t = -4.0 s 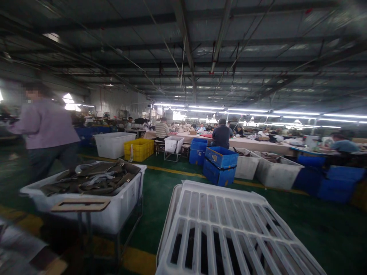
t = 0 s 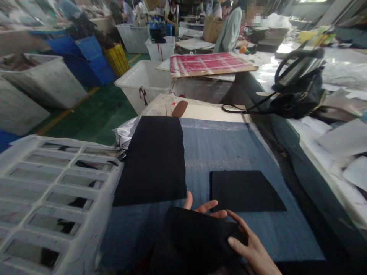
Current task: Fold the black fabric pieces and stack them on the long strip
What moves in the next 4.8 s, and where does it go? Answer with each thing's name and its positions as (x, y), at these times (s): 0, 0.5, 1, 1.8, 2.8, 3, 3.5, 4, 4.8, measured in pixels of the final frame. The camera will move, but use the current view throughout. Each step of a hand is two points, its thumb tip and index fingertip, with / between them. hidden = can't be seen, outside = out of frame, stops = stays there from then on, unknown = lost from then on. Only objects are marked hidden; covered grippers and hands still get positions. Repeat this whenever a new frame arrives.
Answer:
black fabric piece: (195, 243) (172, 220) (152, 201) (153, 185) (153, 185) (152, 186) (153, 185) (152, 183) (150, 182)

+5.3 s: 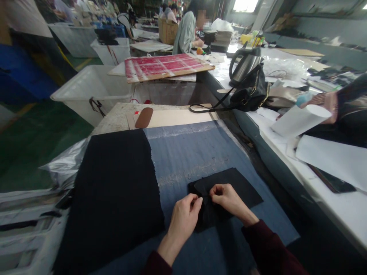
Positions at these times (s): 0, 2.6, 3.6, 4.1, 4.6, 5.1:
black fabric piece: (225, 195) outside outside (107, 237) (116, 228) (120, 228)
left hand: (199, 198)/(202, 202) (219, 208)/(218, 203) unknown
right hand: (215, 199)/(212, 199) (276, 230)/(279, 238) (138, 227)/(138, 227) (142, 215)/(153, 222) (146, 208)/(156, 215) (148, 204)/(153, 212)

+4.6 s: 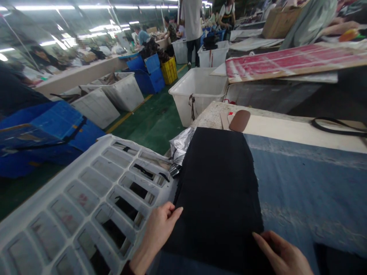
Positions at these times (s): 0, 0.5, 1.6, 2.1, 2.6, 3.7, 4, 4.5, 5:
black fabric piece: (344, 261) (344, 261) (344, 261) (344, 261) outside hidden outside outside (217, 255)
right hand: (253, 236)/(258, 251) (255, 232)/(259, 247) (252, 235)/(257, 248) (264, 245)/(268, 244) outside unknown

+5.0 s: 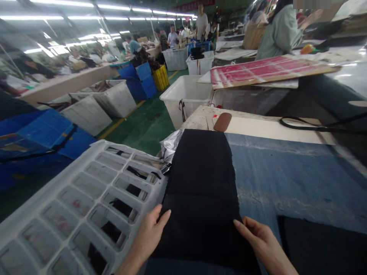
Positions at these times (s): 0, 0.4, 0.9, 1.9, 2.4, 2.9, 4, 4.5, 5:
black fabric piece: (198, 229) (195, 216) (194, 213) (199, 215) stops
black fabric piece: (324, 248) (324, 248) (324, 248) (324, 248) (324, 248) outside outside outside (220, 254)
left hand: (170, 210)/(167, 216) (169, 201)/(165, 209) (170, 199)/(166, 209) (173, 205)/(176, 197) unknown
right hand: (233, 221)/(239, 238) (228, 214)/(235, 229) (227, 214)/(233, 227) (232, 215)/(233, 223) (292, 248)/(291, 246) (334, 268)/(322, 262) outside outside (260, 246)/(247, 239)

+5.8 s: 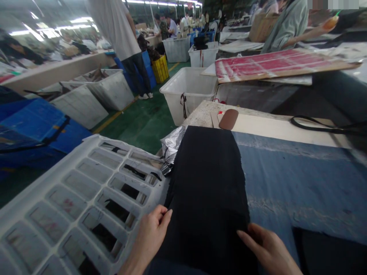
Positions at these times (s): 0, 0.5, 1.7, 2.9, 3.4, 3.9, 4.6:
black fabric piece: (333, 254) (333, 254) (333, 254) outside outside outside outside
left hand: (172, 210)/(170, 219) (171, 208)/(169, 218) (170, 208)/(165, 213) outside outside unknown
right hand: (238, 229)/(249, 245) (238, 218)/(242, 234) (240, 219)/(244, 231) outside outside unknown

